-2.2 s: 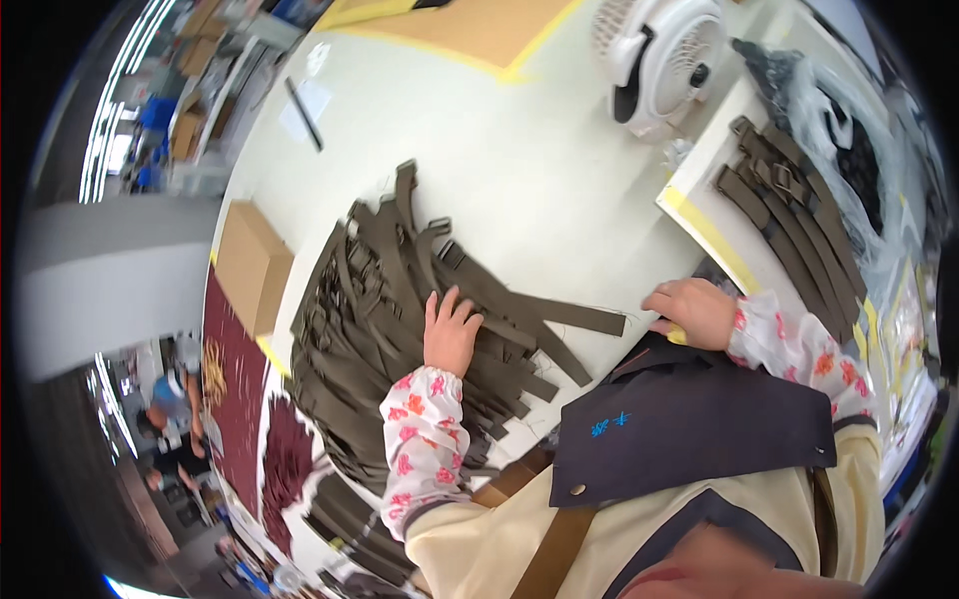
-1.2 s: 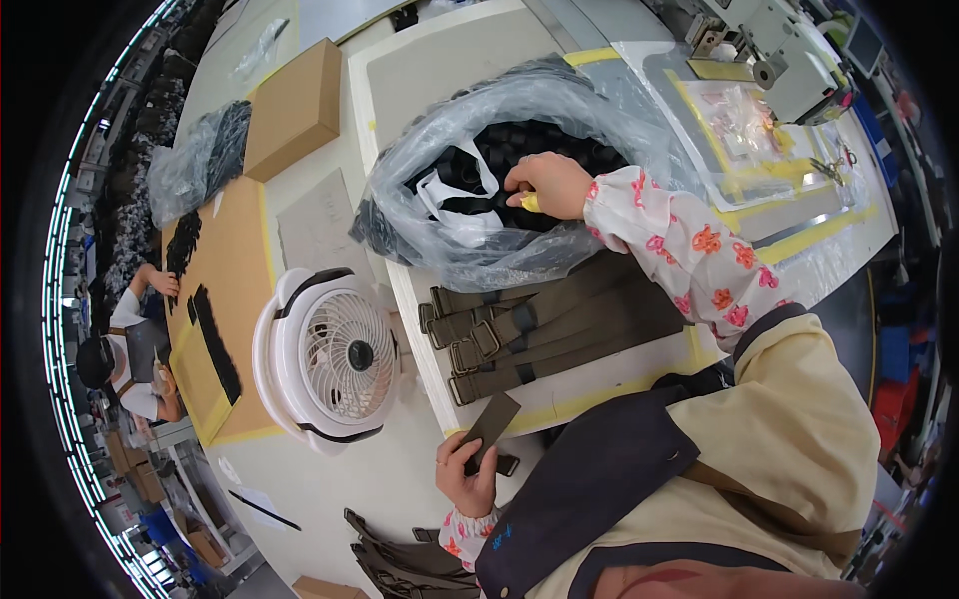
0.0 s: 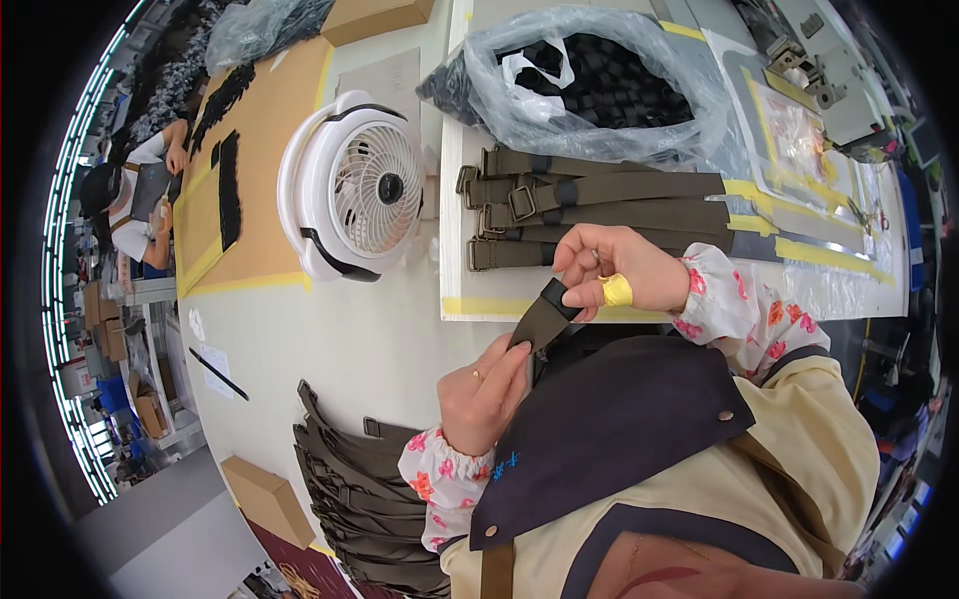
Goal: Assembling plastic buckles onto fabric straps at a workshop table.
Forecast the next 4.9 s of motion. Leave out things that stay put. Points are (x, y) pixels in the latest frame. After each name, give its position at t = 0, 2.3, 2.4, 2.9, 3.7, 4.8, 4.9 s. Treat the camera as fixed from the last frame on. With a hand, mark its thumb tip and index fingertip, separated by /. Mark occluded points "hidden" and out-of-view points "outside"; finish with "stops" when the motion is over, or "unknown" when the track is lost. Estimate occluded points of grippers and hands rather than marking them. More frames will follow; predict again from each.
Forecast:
clear plastic bag of black loops: (584, 87) (584, 87) (584, 87) (582, 82) (320, 405) (322, 370) (307, 383)
white desk fan: (355, 187) (355, 187) (355, 187) (355, 187) hidden (287, 201) (292, 180)
olive fabric strap: (536, 326) (617, 188) (621, 181) (621, 181) hidden hidden hidden
black keeper loop: (560, 298) (548, 194) (567, 183) (567, 183) hidden hidden hidden
left hand: (516, 360)/(520, 345) (525, 218)/(532, 200) (551, 226)/(548, 199) (487, 71)/(468, 67) (252, 457)/(232, 435) (290, 417)/(270, 413) (257, 401)/(232, 405)
right hand: (569, 298)/(561, 278) (754, 181)/(744, 169) (758, 171)/(746, 151) (657, 65)/(660, 48) (306, 275)/(291, 211) (314, 236)/(298, 204) (321, 224)/(301, 192)

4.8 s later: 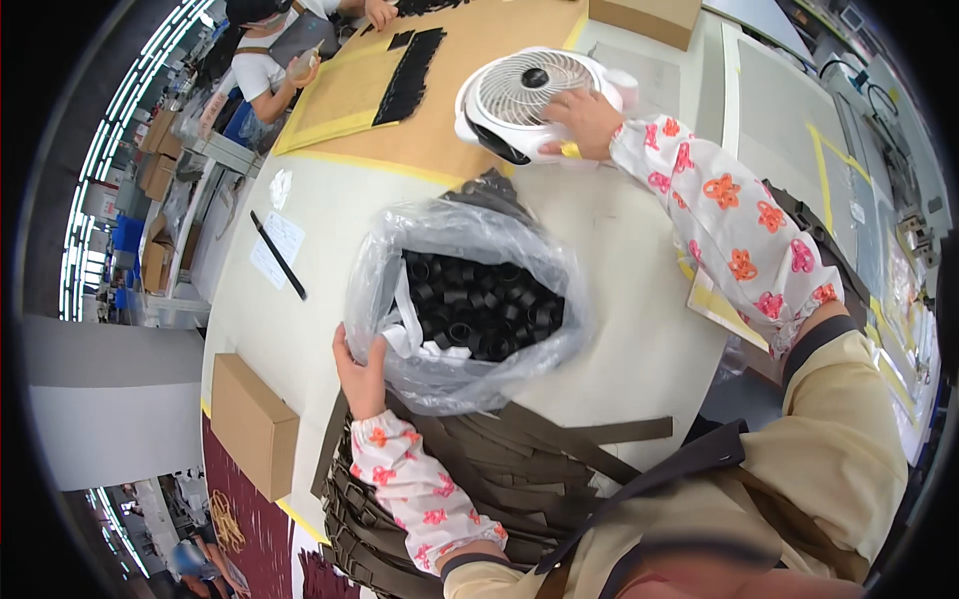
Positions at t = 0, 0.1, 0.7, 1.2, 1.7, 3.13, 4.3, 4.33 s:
white desk fan: (536, 102) (556, 87) (577, 100) (642, 117) (649, 162) stops
olive fabric strap: hidden hidden hidden hidden hidden (522, 449) (532, 427) (537, 425)
black keeper loop: hidden hidden hidden hidden (539, 333) (609, 462) (630, 422) (632, 421)
left hand: (377, 341)/(345, 324) (357, 295)/(312, 283) (469, 104)/(486, 111) (614, 132)/(587, 108) (572, 408)/(563, 381) (605, 467)/(596, 452) (572, 453)/(572, 427) (573, 451)/(575, 425)
right hand: (549, 153)/(545, 114) (564, 147)/(561, 103) (608, 209)/(604, 160) (656, 247)/(641, 205) (557, 339)/(542, 327) (622, 467)/(614, 452) (631, 424)/(632, 420) (631, 424)/(633, 420)

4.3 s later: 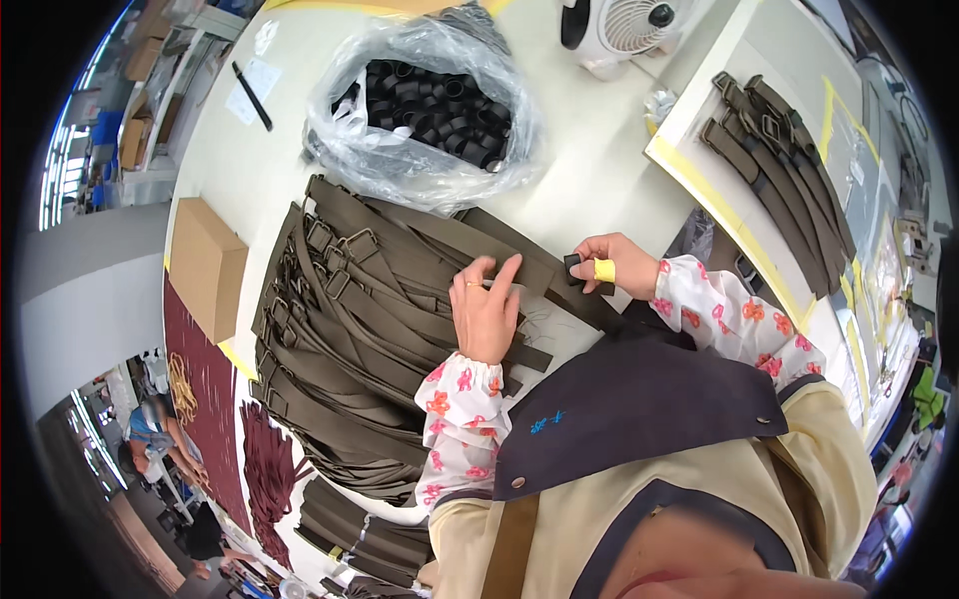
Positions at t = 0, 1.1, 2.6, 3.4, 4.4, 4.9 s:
olive fabric strap: (465, 240) (579, 264) (578, 241) (591, 203) stops
olive fabric strap: hidden hidden (568, 271) (568, 271) (548, 262) (613, 286)
black keeper loop: (572, 268) (622, 251) (534, 220) (563, 187) stops
black keeper loop: hidden hidden hidden (542, 271) (614, 284) (635, 246)
left hand: (506, 289)/(509, 258) (569, 286)/(579, 268) (518, 227)/(528, 203) (531, 268)/(529, 247) (582, 319)/(598, 293) (598, 285)/(605, 279)
right hand: (572, 272)/(574, 270) (619, 253)/(624, 254) (664, 271)/(644, 237) (558, 278)/(561, 267) (618, 282)/(621, 281) (641, 248)/(640, 242)

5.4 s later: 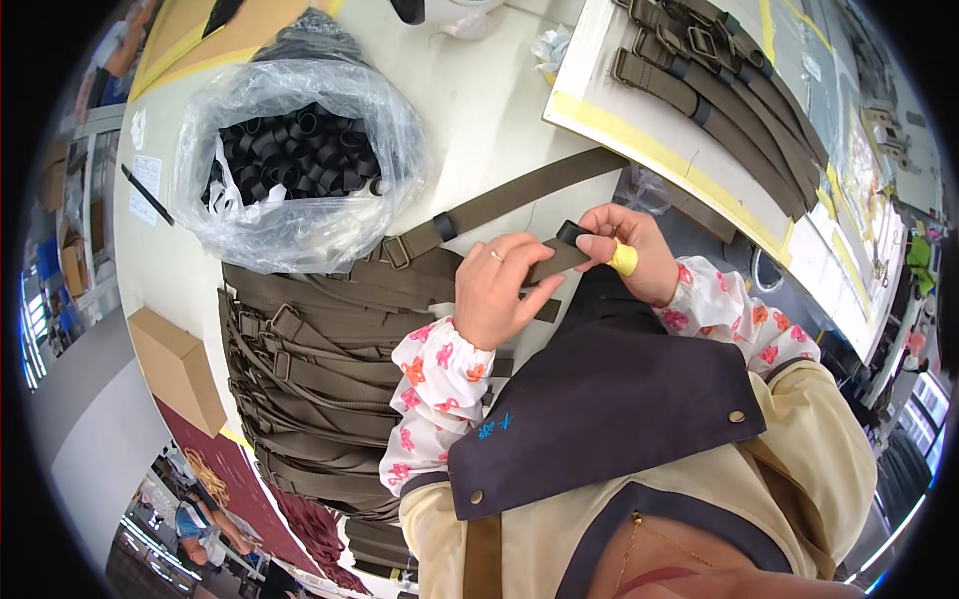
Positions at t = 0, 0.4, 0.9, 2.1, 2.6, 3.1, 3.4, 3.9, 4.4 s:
olive fabric strap: (551, 262) (549, 261) (510, 276) (497, 195) stops
olive fabric strap: hidden hidden (488, 316) (488, 316) (443, 295) (514, 282) (522, 294) (502, 281) (492, 289)
black keeper loop: (571, 235) (566, 248) hidden (414, 222) (422, 237) stops
black keeper loop: hidden hidden hidden hidden (546, 299) (558, 280) (543, 272) (524, 269) hidden
left hand: (546, 268)/(544, 256) (549, 272)/(544, 266) (495, 287)/(476, 278) (393, 234)/(400, 233) (522, 324)/(518, 310) (507, 305)/(511, 297) (503, 293)/(514, 271) (502, 288)/(504, 282) (468, 295)/(457, 288)
right hand: (584, 239)/(579, 228) (573, 249)/(576, 249) (543, 268)/(540, 269) (513, 261)/(495, 218) (553, 303)/(560, 300) (567, 288)/(560, 280) (554, 285)/(547, 272) (541, 269)/(539, 267) (529, 283)/(520, 280)

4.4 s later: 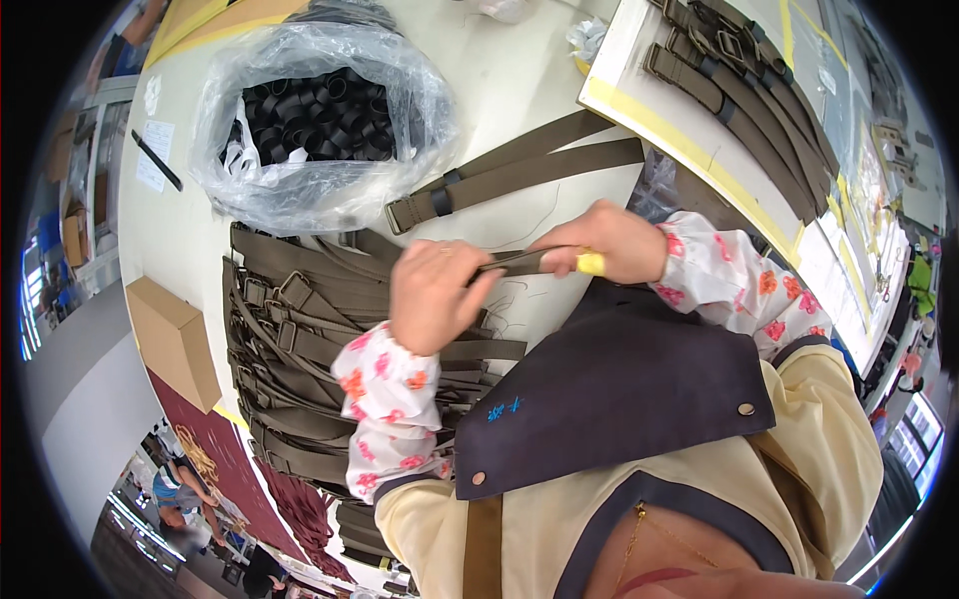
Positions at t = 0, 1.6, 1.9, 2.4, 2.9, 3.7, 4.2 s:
olive fabric strap: (517, 264) (480, 160) stops
olive fabric strap: hidden hidden hidden hidden (428, 346) (507, 305) (514, 290)
black keeper loop: hidden (366, 217) (405, 305) (477, 353) (523, 342) (538, 254) (531, 271)
left hand: (490, 271)/(480, 262) (389, 301)/(381, 285) (401, 329)/(397, 316) (482, 364)/(469, 363) (450, 388)/(448, 371) (488, 321)/(488, 318) (527, 301)/(513, 294)
right hand: (553, 261)/(543, 258) (375, 218)/(373, 212) (434, 314)/(419, 315) (488, 359)/(483, 344) (528, 354)/(519, 342) (547, 266)/(542, 258) (546, 278)/(539, 272)

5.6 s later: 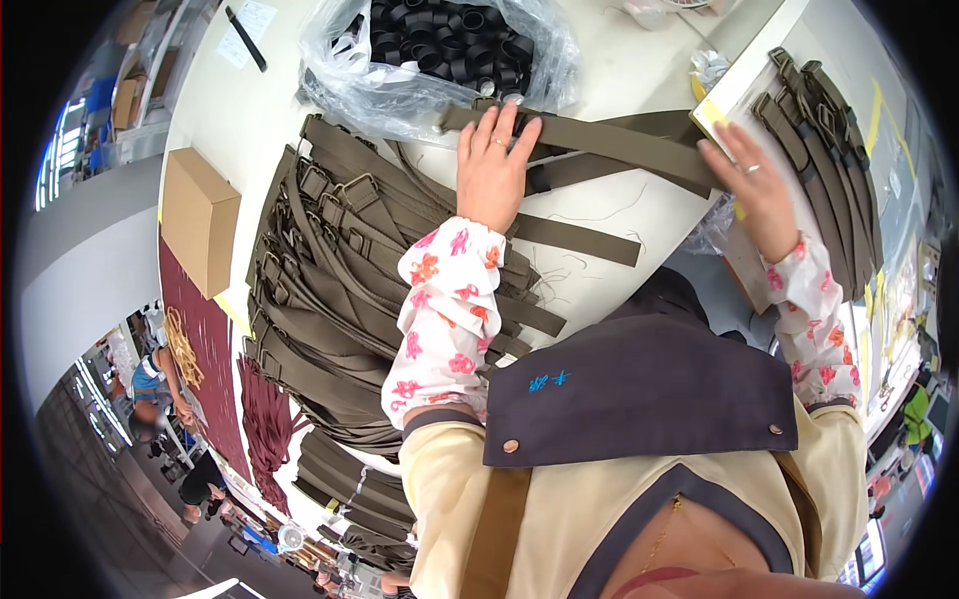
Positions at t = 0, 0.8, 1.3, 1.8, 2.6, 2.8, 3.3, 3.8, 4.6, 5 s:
olive fabric strap: (590, 133) (590, 133) (590, 133) (590, 133) (590, 133) (590, 133) (590, 133) (590, 133) (590, 133) (603, 152)
olive fabric strap: (584, 136) (565, 146) (565, 146) (565, 146) (565, 146) (565, 146) (565, 146) (565, 146) (565, 146) (584, 160)
olive fabric strap: hidden (494, 210) (583, 198) (532, 258) (449, 259) (432, 256) (520, 191) (540, 269) (610, 144) (593, 162)
black keeper loop: hidden hidden hidden hidden hidden (538, 56) (544, 178) (526, 265) hidden hidden
left hand: (513, 155)/(530, 128) (485, 217)/(481, 196) (470, 226)/(461, 212) (465, 274)/(454, 225) (555, 222)/(549, 208) (528, 214)/(520, 199) (510, 220)/(507, 205) (551, 261)/(540, 232) (575, 171)/(594, 116) (576, 185)/(564, 156)
right hand: (737, 190)/(709, 155) (519, 216)/(519, 208) (744, 179)/(741, 185) (612, 216)/(615, 215) (526, 61)/(530, 59) (513, 64)/(520, 57) (557, 183)/(564, 176) (556, 266)/(548, 256) (642, 172)/(646, 112) (636, 160)/(637, 149)

